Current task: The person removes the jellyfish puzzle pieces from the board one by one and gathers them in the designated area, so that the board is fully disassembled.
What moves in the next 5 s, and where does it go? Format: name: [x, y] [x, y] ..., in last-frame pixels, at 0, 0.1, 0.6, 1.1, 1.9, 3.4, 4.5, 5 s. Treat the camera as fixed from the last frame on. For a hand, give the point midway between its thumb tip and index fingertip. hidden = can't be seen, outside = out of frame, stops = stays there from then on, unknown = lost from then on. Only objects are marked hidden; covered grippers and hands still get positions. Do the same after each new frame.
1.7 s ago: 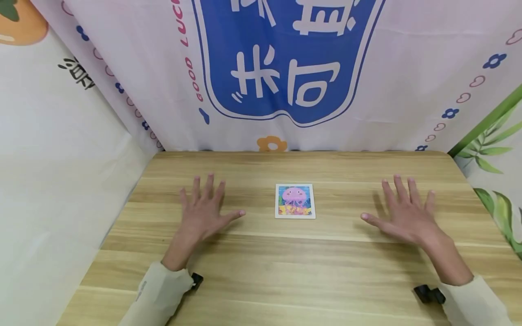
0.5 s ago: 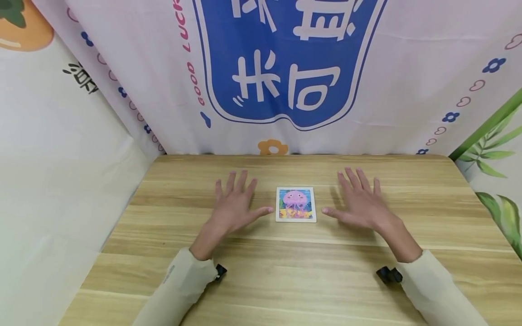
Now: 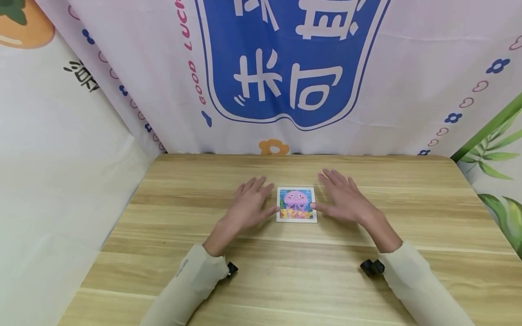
left hand: [269, 197] [270, 196] [275, 204] [275, 208] stops
right hand: [308, 189] [306, 188] [294, 190] [284, 191] [279, 195] [279, 193] [278, 189] [284, 189]

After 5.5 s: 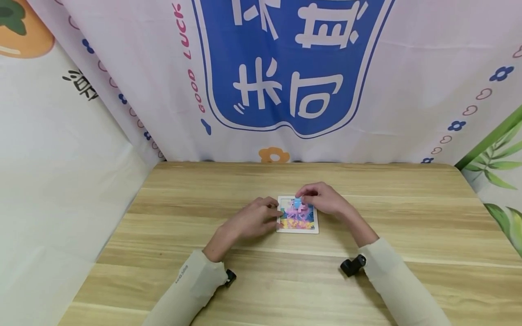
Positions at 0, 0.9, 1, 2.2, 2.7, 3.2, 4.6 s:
blue corner puzzle piece with a pink patch: [298, 203] [317, 204] [320, 203] [328, 200] stops
right hand: [291, 198] [310, 198] [312, 198] [320, 196] [320, 197] [316, 196] [292, 206]

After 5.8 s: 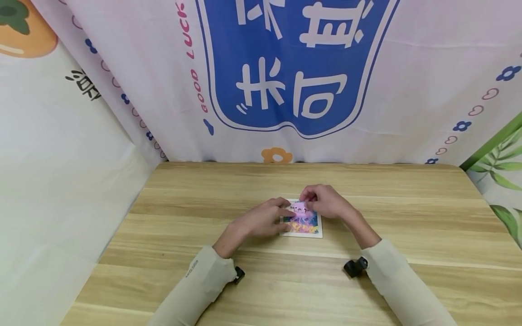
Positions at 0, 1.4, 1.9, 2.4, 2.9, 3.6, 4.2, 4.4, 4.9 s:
pink jellyfish face puzzle piece: [299, 207] [313, 206] [327, 205] [337, 204] [342, 203] stops
right hand: [297, 203] [311, 201] [322, 201] [330, 201] [337, 199] stops

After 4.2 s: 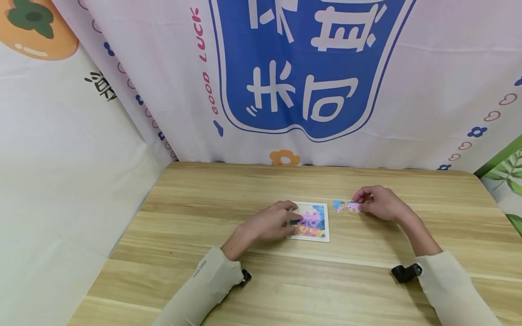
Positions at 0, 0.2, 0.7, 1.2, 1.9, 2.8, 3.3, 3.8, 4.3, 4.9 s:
right hand: [349, 205] [348, 204] [349, 204] [337, 201] [319, 206] [315, 210] [311, 210] [311, 211] [311, 210] [314, 205]

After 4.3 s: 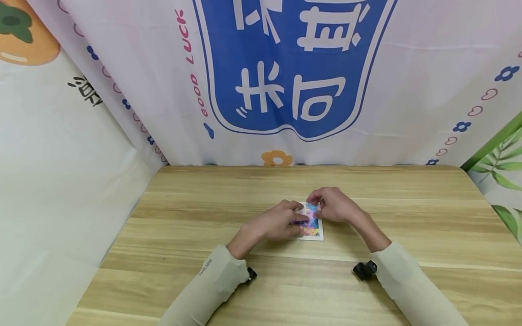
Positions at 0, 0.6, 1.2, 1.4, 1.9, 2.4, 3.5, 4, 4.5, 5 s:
blue corner puzzle piece with a pink tab: [312, 209] [313, 209] [326, 206] [332, 207] [345, 207] [360, 206] [363, 204] [362, 204] [362, 205] hidden
right hand: [304, 210] [307, 205] [319, 200] [325, 201] [337, 201] [351, 200] [355, 199] [356, 202] [356, 202] [340, 202]

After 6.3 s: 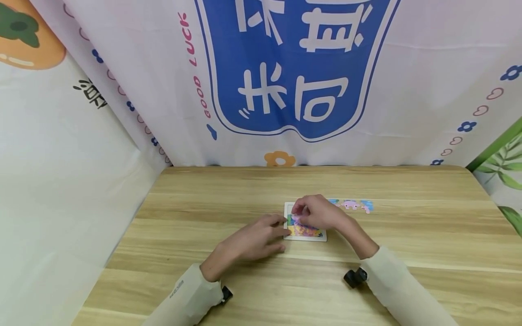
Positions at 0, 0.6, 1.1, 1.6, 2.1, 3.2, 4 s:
green and purple edge puzzle piece: [293, 220] [293, 220] [291, 221] [289, 219] [294, 221] [326, 220] [337, 218]
right hand: [290, 217] [287, 219] [285, 219] [283, 213] [287, 216] [317, 214] [330, 213]

